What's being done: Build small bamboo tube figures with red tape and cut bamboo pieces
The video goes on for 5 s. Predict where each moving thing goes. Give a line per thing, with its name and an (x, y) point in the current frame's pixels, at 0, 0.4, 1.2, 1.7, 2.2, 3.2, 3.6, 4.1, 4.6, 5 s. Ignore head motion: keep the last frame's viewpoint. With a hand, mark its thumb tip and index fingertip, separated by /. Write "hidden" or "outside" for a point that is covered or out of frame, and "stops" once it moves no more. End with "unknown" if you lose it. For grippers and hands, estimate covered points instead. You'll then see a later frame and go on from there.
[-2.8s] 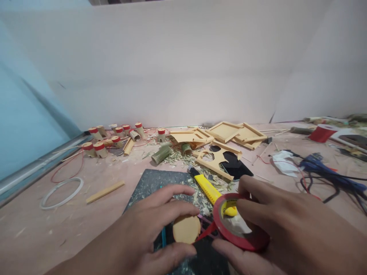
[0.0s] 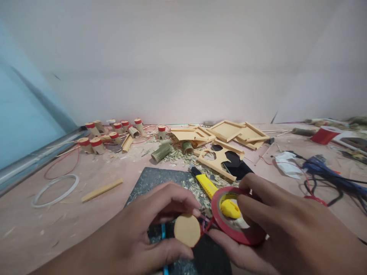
red tape roll: (232, 210) (230, 210) (230, 213) (228, 200) (225, 212) (224, 219) (223, 216) (218, 224) (215, 203) (216, 205)
paper-capped bamboo tube with red band: (188, 231) (191, 230) (189, 229) (187, 216) (185, 210) (169, 229) (169, 226) (171, 210) (175, 193) (174, 189)
left hand: (191, 248)/(202, 216) (192, 249)/(206, 210) (202, 244)/(206, 196) (196, 210)/(192, 180) (195, 206)/(196, 182) (186, 188)/(182, 184) (192, 195)/(181, 182) (186, 202)/(177, 189) (189, 190)/(187, 173) (188, 191)/(182, 172)

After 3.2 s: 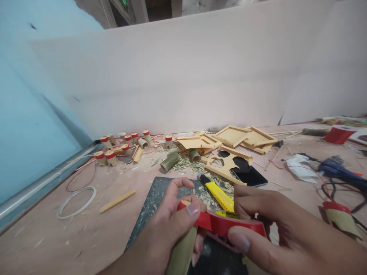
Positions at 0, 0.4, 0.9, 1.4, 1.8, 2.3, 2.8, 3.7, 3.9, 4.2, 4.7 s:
red tape roll: (238, 226) (236, 223) (232, 229) (227, 210) (229, 212) (225, 207) (187, 230) (180, 216) (179, 214) (184, 216) (192, 219)
paper-capped bamboo tube with red band: (185, 237) (184, 234) (186, 218) (187, 201) (186, 197) (177, 194) (167, 196) (181, 178) (183, 175) (189, 174) (195, 179)
pink thread snips: (222, 241) (222, 241) (222, 241) (222, 241) (222, 241) (222, 241) (213, 230) (225, 194) (230, 196) (225, 199) (224, 201)
left hand: (198, 196)/(193, 192) (204, 203)/(192, 190) (199, 209)/(189, 197) (201, 198)/(197, 181) (200, 199)/(193, 180) (191, 198)/(183, 177) (185, 200)/(188, 177) unknown
right hand: (223, 227)/(255, 250) (236, 216)/(251, 243) (241, 250)/(250, 253) (227, 220)/(229, 223) (224, 223)/(238, 231) (223, 226)/(227, 227) (216, 241)/(216, 228) (222, 199)/(216, 196) (229, 194)/(226, 201) (223, 210)/(224, 218) (223, 212)/(224, 215)

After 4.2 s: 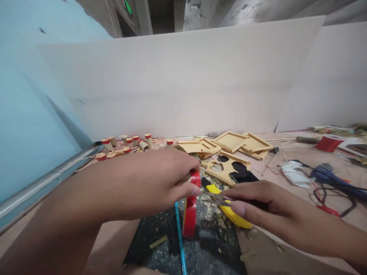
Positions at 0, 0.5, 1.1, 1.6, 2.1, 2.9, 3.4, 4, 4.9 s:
red tape roll: (190, 216) (199, 219) (209, 222) (206, 222) (205, 240) (203, 259) (212, 242) (212, 243) (216, 237)
paper-capped bamboo tube with red band: (194, 177) (199, 181) (207, 187) (210, 188) (198, 173) (181, 153) (163, 194) (171, 200) (177, 195)
pink thread snips: (227, 201) (226, 203) (228, 204) (228, 205) (226, 206) (203, 239) (215, 207) (212, 216) (218, 210)
right hand: (226, 211)/(225, 219) (226, 212)/(226, 217) (222, 213)/(226, 224) (221, 215)/(231, 226) (221, 208)/(245, 226) outside/(187, 247) (199, 213)/(218, 224) (214, 228)/(219, 228) (207, 226)/(211, 217)

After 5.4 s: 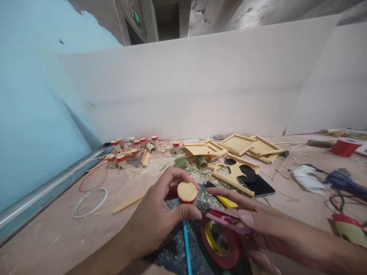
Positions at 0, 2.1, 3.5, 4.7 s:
red tape roll: (221, 240) hidden (288, 163) (288, 163)
paper-capped bamboo tube with red band: (186, 194) (188, 204) (198, 201) (173, 181)
pink thread snips: (225, 218) (205, 228) (205, 228) (208, 208)
left hand: (205, 206)/(192, 185) (185, 174)/(187, 176) (205, 210)/(202, 194) (179, 179)/(175, 168)
right hand: (231, 210)/(207, 191) (251, 150)/(251, 147) (206, 206)/(198, 190) (222, 217)/(202, 207)

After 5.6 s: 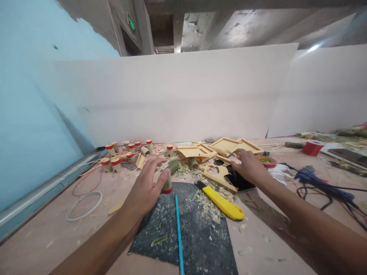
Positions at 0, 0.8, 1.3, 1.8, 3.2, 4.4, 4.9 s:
pink thread snips: (235, 159) (234, 160) (208, 176) (214, 184) (205, 187) (200, 188) (198, 192)
tan paper sheet with round cutouts: (222, 173) (197, 202) (180, 218) (180, 216) (165, 171) (169, 178) (168, 180)
left hand: (167, 168)/(168, 161) (164, 170)/(169, 158) (184, 191)/(185, 203) (180, 185)/(178, 198) (181, 171)/(173, 190) (187, 180)/(181, 208) (186, 182)/(179, 210)
right hand: (230, 160)/(232, 154) (215, 165)/(216, 168) (207, 178)/(204, 187) (213, 189)/(227, 199) (210, 183)/(214, 210) (200, 189)/(210, 213) (197, 196)/(210, 217)

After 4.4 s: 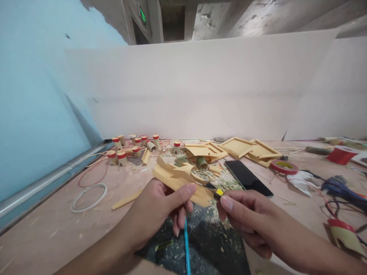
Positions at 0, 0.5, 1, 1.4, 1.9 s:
left hand: (199, 182)/(190, 213) (198, 184)/(188, 216) (202, 191)/(193, 206) (199, 183)/(193, 207) (200, 187)/(192, 211)
right hand: (216, 195)/(225, 223) (211, 202)/(224, 227) (213, 197)/(225, 222) (212, 196)/(223, 222) (213, 199)/(223, 225)

